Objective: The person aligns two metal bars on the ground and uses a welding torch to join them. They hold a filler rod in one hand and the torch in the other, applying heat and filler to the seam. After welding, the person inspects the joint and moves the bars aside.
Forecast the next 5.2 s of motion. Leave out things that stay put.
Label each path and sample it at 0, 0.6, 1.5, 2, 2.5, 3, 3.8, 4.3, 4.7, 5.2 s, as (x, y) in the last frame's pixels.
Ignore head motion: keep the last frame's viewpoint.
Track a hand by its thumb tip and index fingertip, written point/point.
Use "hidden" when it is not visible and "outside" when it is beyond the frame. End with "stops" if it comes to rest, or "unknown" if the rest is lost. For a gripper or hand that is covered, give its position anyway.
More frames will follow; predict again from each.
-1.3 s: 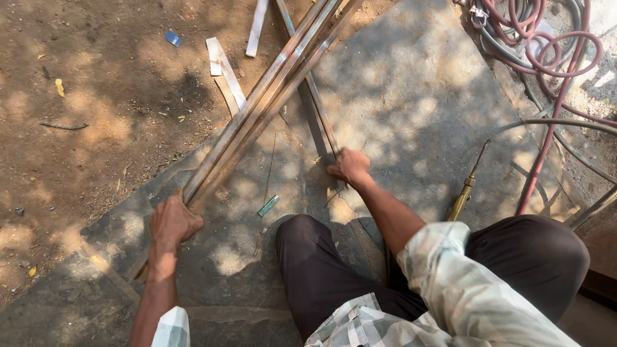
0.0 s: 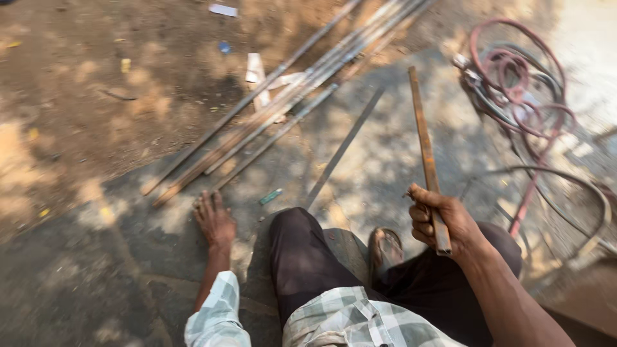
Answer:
short rusty square metal tube: (428, 161) (343, 179) (476, 286) (545, 296) outside outside hidden hidden hidden hidden
left hand: (228, 204)/(215, 182) (267, 322)/(244, 331) outside outside outside outside outside outside outside outside
right hand: (420, 190)/(414, 196) (383, 260)/(383, 270) outside outside outside/(558, 312) outside unknown

